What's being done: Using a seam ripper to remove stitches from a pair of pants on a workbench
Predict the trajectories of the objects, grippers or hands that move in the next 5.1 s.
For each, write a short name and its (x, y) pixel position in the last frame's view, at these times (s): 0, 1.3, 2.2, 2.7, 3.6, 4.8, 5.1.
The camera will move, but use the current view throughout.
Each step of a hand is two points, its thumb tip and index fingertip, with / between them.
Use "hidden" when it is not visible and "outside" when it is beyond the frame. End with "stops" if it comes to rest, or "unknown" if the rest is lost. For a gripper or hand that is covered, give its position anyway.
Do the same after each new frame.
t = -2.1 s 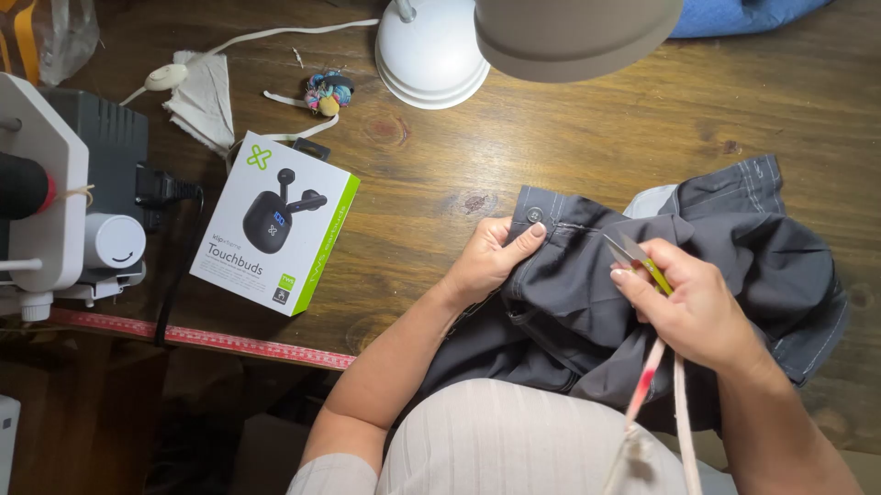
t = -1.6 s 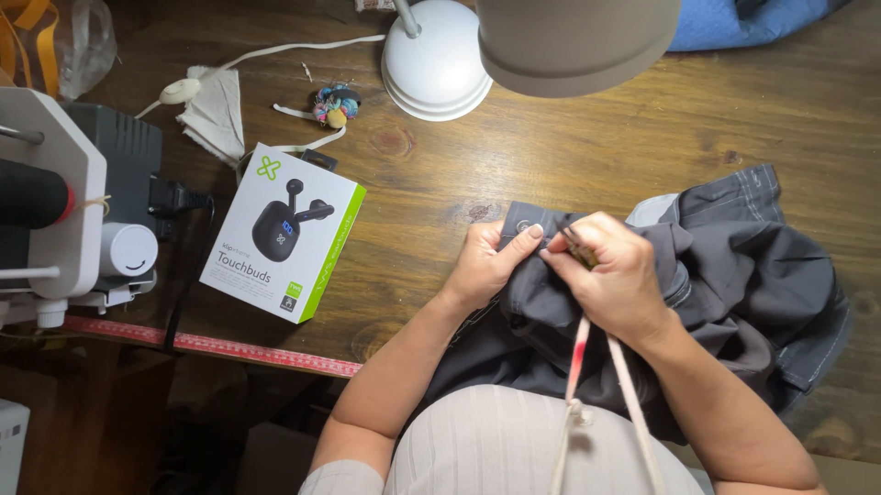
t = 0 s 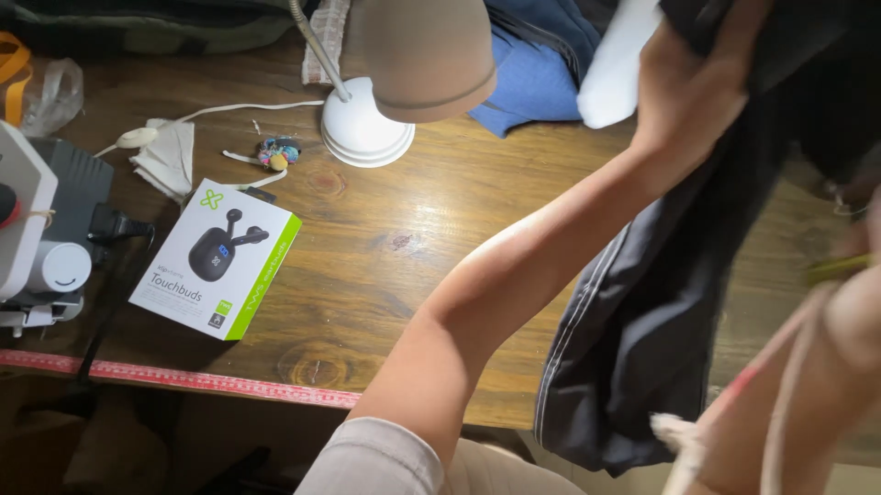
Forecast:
dark gray pants with white stitching: (674, 234) (555, 255) (461, 259) (468, 251) (480, 249) (515, 241) (516, 236)
yellow-green thread snips on a cord: (840, 265) (543, 417) (597, 307) (570, 263) (523, 215) (481, 276) (481, 277)
left hand: outside/(739, 1) (504, 200)/(519, 189) (409, 303)/(403, 297) (413, 270)/(418, 257) (461, 236)/(467, 247) (483, 235)/(477, 260) (484, 234)/(474, 259)
right hand: outside/(863, 193) (499, 409)/(527, 425) (570, 317)/(593, 307) (529, 254)/(556, 254) (525, 182)/(513, 194) (485, 261)/(466, 269) (484, 263)/(464, 272)

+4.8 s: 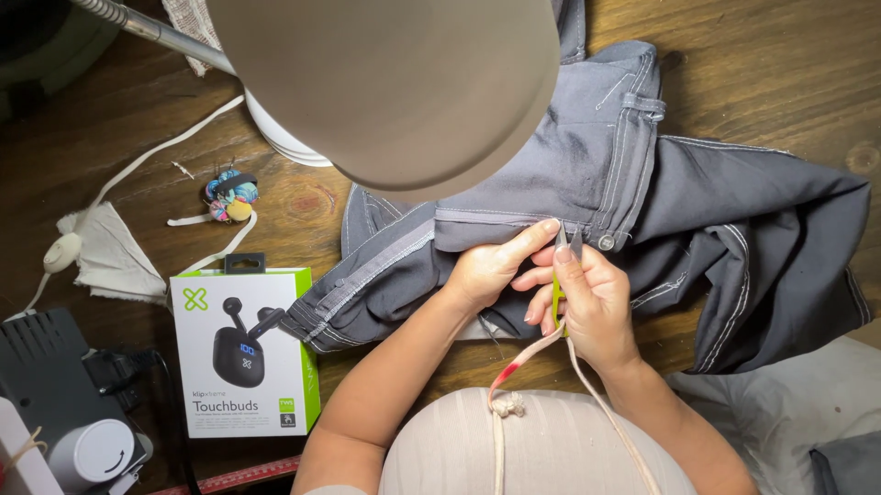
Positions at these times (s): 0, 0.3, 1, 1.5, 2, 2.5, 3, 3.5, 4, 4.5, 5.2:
yellow-green thread snips on a cord: (563, 268) (563, 270) (566, 271) (585, 282) (566, 271) (572, 270) (569, 268) stops
left hand: (550, 221)/(552, 254) (555, 225)/(553, 263) (555, 228)/(546, 268) (541, 227)/(560, 228) (544, 238)/(562, 239) (545, 235)/(562, 228) (552, 234)/(568, 224) (547, 237)/(567, 242) (543, 229)/(559, 241) (532, 243)/(546, 238) (545, 235)/(558, 237)
right hand: (562, 249)/(537, 262) (563, 252)/(537, 266) (566, 249)/(538, 267) (591, 267)/(572, 266) (561, 252)/(555, 265) (570, 252)/(563, 265) (566, 252)/(560, 267) (562, 250)/(557, 267) (564, 252)/(558, 268) (562, 248)/(556, 261) (558, 250)/(553, 262)

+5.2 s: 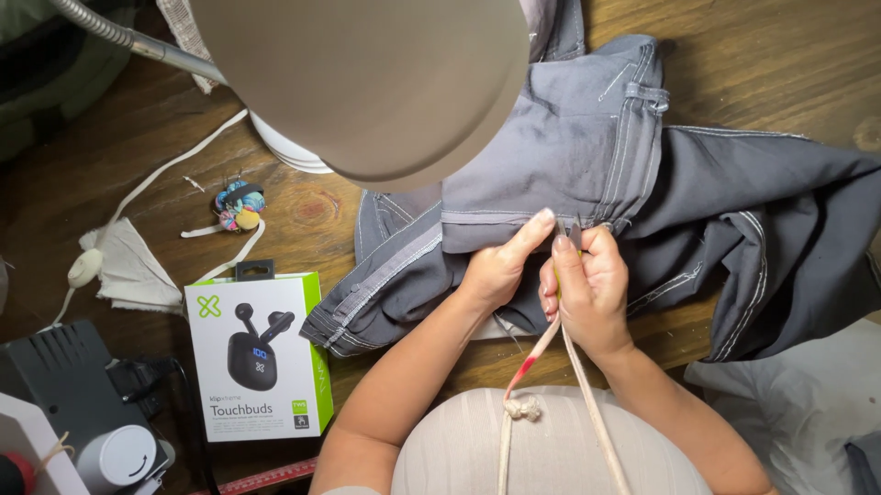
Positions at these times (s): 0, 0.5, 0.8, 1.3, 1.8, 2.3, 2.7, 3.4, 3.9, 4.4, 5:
dark gray pants with white stitching: (603, 202) (606, 197) (606, 195) (615, 198) (619, 198) (629, 199) (624, 202) (626, 197) (629, 194) (624, 194) (636, 195)
yellow-green thread snips on a cord: (567, 254) (572, 241) (568, 250) (578, 254) (581, 243) (584, 246) (587, 259) (586, 253) (589, 244) (596, 252) (616, 255)
left hand: (548, 224)/(561, 226) (553, 223)/(567, 261) (545, 213)/(558, 274) (558, 213)/(576, 246) (560, 213)/(579, 247) (567, 221)/(587, 257) (549, 224)/(570, 240) (567, 208)/(569, 225) (555, 209)/(570, 272) (562, 230)/(564, 227) (599, 217)/(595, 209)
right hand: (561, 238)/(557, 251) (565, 223)/(563, 236) (565, 232)/(565, 244) (581, 237)/(577, 247) (587, 232)/(582, 242) (592, 232)/(587, 239) (597, 243)/(593, 254) (595, 238)/(591, 247) (597, 230)/(596, 239) (605, 241)/(604, 248) (627, 240)/(622, 247)

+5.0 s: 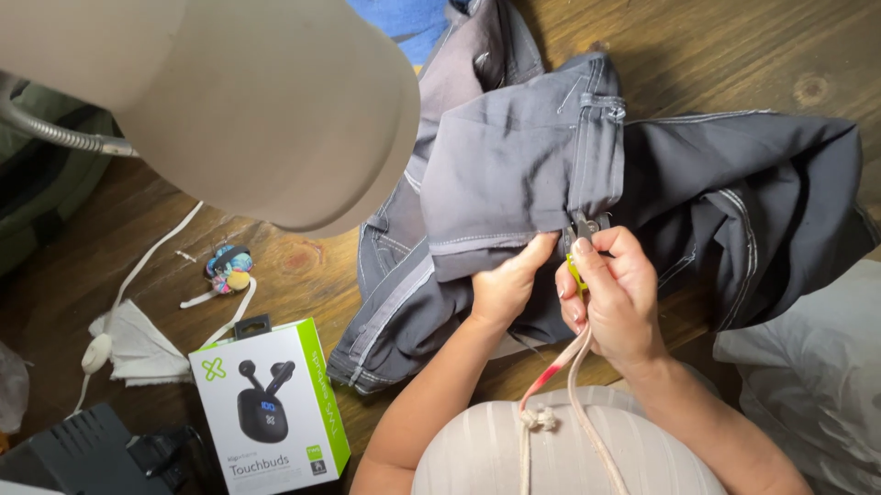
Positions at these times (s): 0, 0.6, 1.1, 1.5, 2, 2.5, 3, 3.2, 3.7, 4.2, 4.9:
yellow-green thread snips on a cord: (577, 256) (600, 244) (589, 233) (593, 231) (618, 229) (594, 227) (584, 233) (594, 221) (582, 269) (583, 273) (590, 274)
left hand: (554, 224)/(550, 217) (555, 232)/(557, 223) (551, 233)/(555, 228) (561, 231)/(560, 238) (558, 232)/(567, 247) (545, 242)/(548, 241) (566, 230)/(566, 229) (543, 226)/(562, 217) (560, 231)/(561, 229) (563, 247)/(561, 261) (556, 230)/(550, 219)
right hand: (583, 240)/(581, 248) (570, 234)/(587, 232) (585, 226)/(593, 236) (573, 233)/(586, 253) (583, 239)/(581, 243) (559, 238)/(563, 265) (573, 224)/(580, 234) (569, 229)/(571, 243) (583, 271)/(575, 272) (587, 264)/(577, 260) (596, 266)/(590, 263)

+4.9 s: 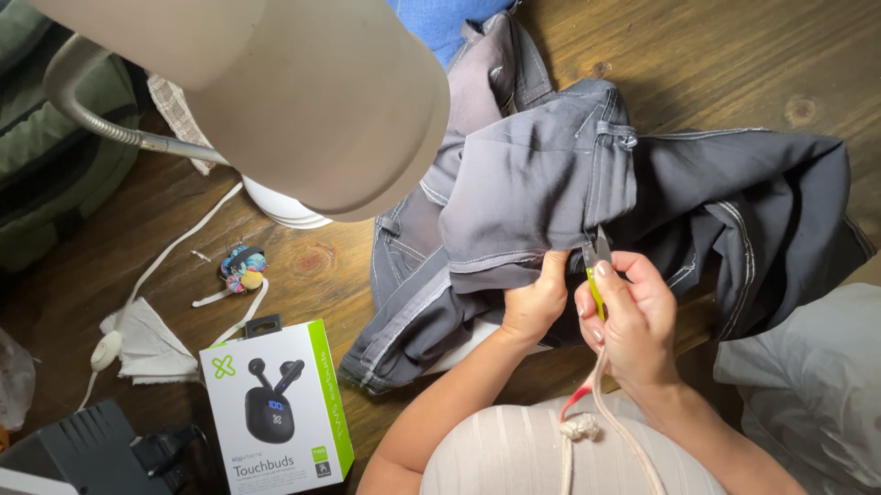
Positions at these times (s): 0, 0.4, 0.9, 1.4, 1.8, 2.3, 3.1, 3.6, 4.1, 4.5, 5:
dark gray pants with white stitching: (585, 206) (579, 205) (577, 212) (586, 201) (579, 198) (579, 198) (570, 204) (536, 217) (554, 172) (505, 179) (506, 202)
yellow-green thread snips on a cord: (596, 272) (629, 278) (648, 183) (660, 259) (599, 222) (630, 223) (603, 227) (658, 249) (601, 204) (603, 157) (529, 259)
left hand: (564, 229)/(558, 218) (561, 229)/(552, 224) (591, 402)/(583, 396) (587, 243)/(585, 206) (557, 232)/(561, 191) (569, 214)/(568, 213) (555, 222)/(560, 221) (490, 234)/(492, 224) (466, 259)/(480, 251) (469, 228)/(465, 224) (488, 242)/(490, 242)
right hand: (602, 264)/(596, 262) (589, 269)/(593, 281) (596, 198)/(630, 204) (623, 242)/(634, 246) (576, 222)/(607, 243) (593, 227)/(600, 229) (573, 223)/(580, 208) (652, 219)/(657, 222) (611, 156)/(615, 153) (572, 138)/(575, 152) (510, 237)/(505, 238)

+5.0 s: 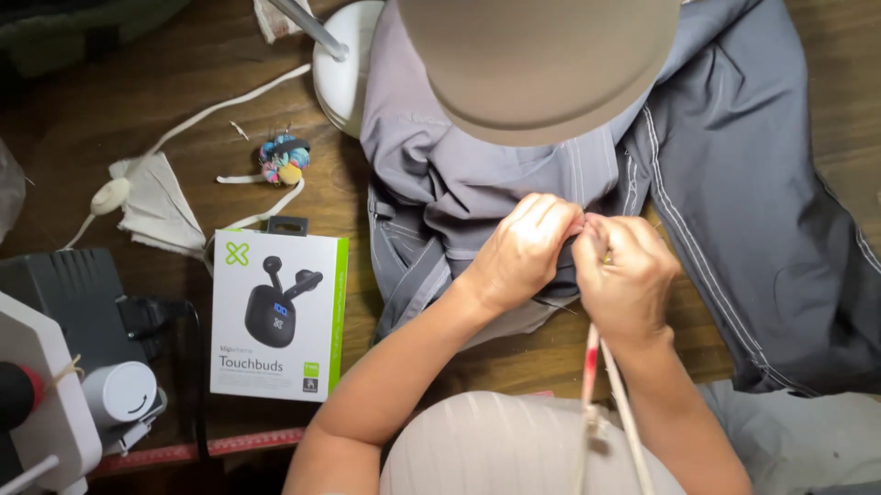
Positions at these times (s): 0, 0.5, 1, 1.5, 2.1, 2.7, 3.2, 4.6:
dark gray pants with white stitching: (606, 186) (614, 201) (609, 196) (604, 197) (609, 195) (598, 203) (595, 206) (586, 214)
yellow-green thread snips on a cord: (606, 252) (647, 246) (593, 292) (595, 283) (599, 279) (619, 283) (684, 239) (551, 306)
left hand: (582, 221)/(581, 222) (577, 218)/(583, 214) (578, 225)/(581, 218) (572, 231)/(573, 228) (579, 230)/(576, 230) (532, 298)/(542, 291) (470, 262)/(487, 273) (535, 272)/(549, 316)
right hand: (594, 224)/(589, 223) (603, 229)/(604, 232) (588, 275)/(565, 277) (597, 253)/(577, 262) (600, 252)/(581, 263) (604, 275)/(591, 282) (631, 240)/(656, 243) (544, 284)/(527, 301)

